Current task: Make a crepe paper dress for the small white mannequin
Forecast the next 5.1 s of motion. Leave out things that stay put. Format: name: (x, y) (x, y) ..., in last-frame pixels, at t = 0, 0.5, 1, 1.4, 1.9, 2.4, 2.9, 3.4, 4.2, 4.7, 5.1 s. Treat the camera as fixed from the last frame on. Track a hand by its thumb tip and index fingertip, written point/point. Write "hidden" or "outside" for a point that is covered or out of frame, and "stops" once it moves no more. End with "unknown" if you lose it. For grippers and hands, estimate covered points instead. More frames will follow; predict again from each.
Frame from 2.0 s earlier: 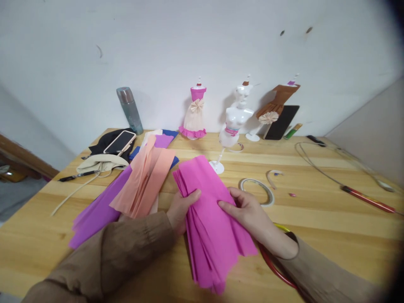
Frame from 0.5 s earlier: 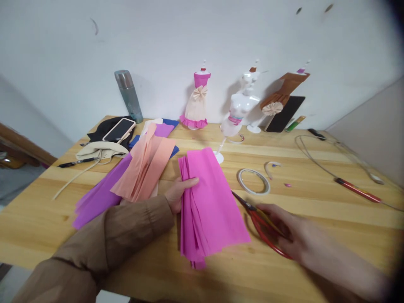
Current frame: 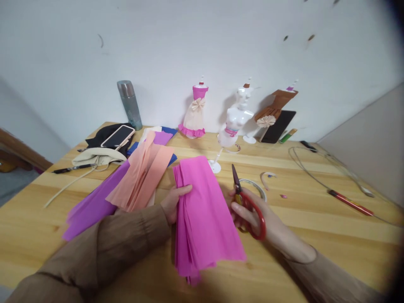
bright pink crepe paper: (203, 215) (206, 217) (211, 222) (208, 221) (209, 217) (210, 224) (208, 223) (210, 217) (212, 219) stops
red and yellow scissors: (243, 200) (236, 195) (237, 193) (237, 192) (240, 194) (243, 192) (242, 193) (243, 192) (248, 190) (253, 191) (251, 191)
left hand: (196, 187)/(204, 187) (209, 190)/(222, 185) (209, 198)/(214, 190) (208, 199)/(212, 187) (205, 195)/(206, 184) (211, 205)/(213, 193) (211, 203)/(213, 188) (210, 199)/(213, 187) (215, 207)/(215, 190) (208, 201)/(207, 188) (205, 201)/(204, 191)
right hand: (230, 205)/(230, 198) (222, 198)/(225, 191) (224, 199)/(224, 188) (224, 199)/(222, 187) (225, 202)/(223, 185) (231, 193)/(230, 185) (228, 195)/(229, 183) (227, 198)/(230, 184) (232, 194)/(233, 180) (237, 195)/(236, 182) unknown

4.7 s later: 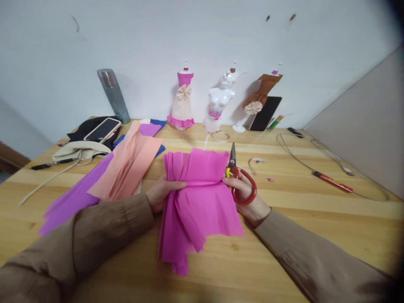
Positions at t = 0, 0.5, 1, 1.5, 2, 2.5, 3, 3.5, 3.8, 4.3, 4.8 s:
bright pink crepe paper: (198, 204) (197, 203) (195, 202) (192, 201) (192, 198) (191, 202) (193, 208) (194, 209) (193, 208) (192, 207) (194, 204)
red and yellow scissors: (236, 173) (234, 173) (232, 173) (231, 175) (228, 176) (228, 174) (226, 175) (225, 175) (225, 175) (228, 174) (231, 173)
left hand: (191, 186)/(193, 175) (188, 186)/(189, 178) (190, 181)/(194, 175) (191, 182)/(193, 173) (187, 177)/(186, 172) (189, 183)/(194, 173) (191, 178)/(199, 172) (199, 181)/(207, 170) (195, 186)/(198, 172) (194, 183)/(197, 170) (194, 181)/(196, 168)

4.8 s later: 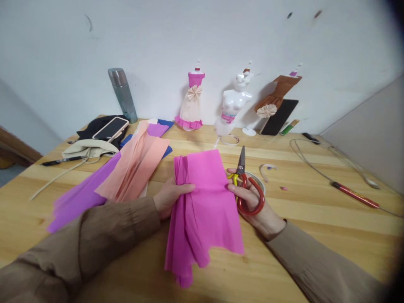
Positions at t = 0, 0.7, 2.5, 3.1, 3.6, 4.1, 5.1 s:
left hand: (204, 187)/(205, 173) (204, 195)/(207, 179) (199, 193)/(205, 182) unknown

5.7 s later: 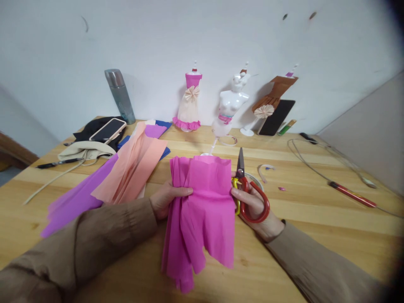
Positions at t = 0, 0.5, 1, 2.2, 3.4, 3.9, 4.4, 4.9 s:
bright pink crepe paper: (199, 213) (199, 213) (199, 212) (200, 203) (197, 196) (191, 205) (207, 187) (200, 186)
red and yellow scissors: (244, 183) (244, 184) (242, 183) (237, 184) (249, 180) (206, 180) (250, 160) (249, 161)
right hand: (230, 189)/(227, 175) (229, 189)/(226, 176) (227, 188)/(226, 175) (221, 190)/(223, 179) (229, 187)/(233, 173) (194, 186)/(198, 178) (229, 168)/(236, 158) (228, 168)/(234, 159)

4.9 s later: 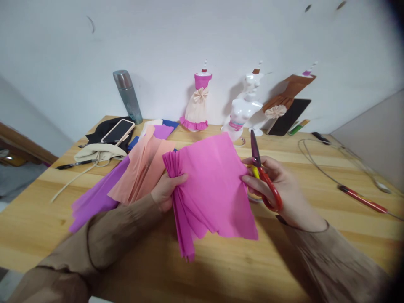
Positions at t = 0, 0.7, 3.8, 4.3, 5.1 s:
bright pink crepe paper: (210, 190) (205, 191) (188, 187) (188, 187) (191, 195)
red and yellow scissors: (260, 170) (257, 171) (232, 199) (224, 202) (217, 201)
peach crepe paper: (141, 167) (141, 167) (149, 161) (143, 144) (201, 164)
left hand: (195, 176)/(190, 169) (193, 171)/(192, 169) (160, 174)/(147, 150) (141, 156)/(140, 136) (203, 202)/(197, 168)
right hand: (239, 176)/(244, 166) (238, 175)/(241, 165) (230, 195)/(225, 191) (220, 194)/(218, 187) (215, 194)/(212, 188)

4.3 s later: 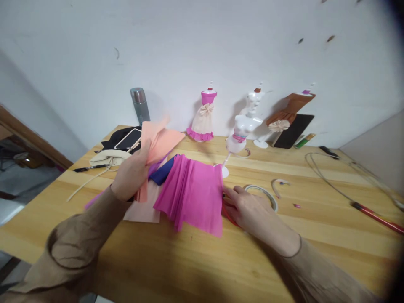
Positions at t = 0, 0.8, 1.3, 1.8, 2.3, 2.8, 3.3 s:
bright pink crepe paper: (193, 194) (197, 202) (171, 161) (160, 175) stops
red and yellow scissors: (230, 212) (223, 210) (217, 196) (218, 201) (220, 202) (236, 207) hidden
peach crepe paper: (155, 151) (207, 172) (193, 152) (155, 146) (179, 174) (217, 193) (229, 213)
left hand: (152, 162)/(152, 144) (209, 210)/(203, 176) (167, 174)/(185, 157) (158, 156)/(155, 136) (185, 185)/(184, 178) (218, 205)/(219, 184) unknown
right hand: (226, 203)/(223, 196) (221, 203)/(217, 197) (222, 198)/(216, 185) (219, 202)/(213, 188) (223, 203)/(216, 189) (228, 193)/(220, 188) (236, 185)/(229, 181)

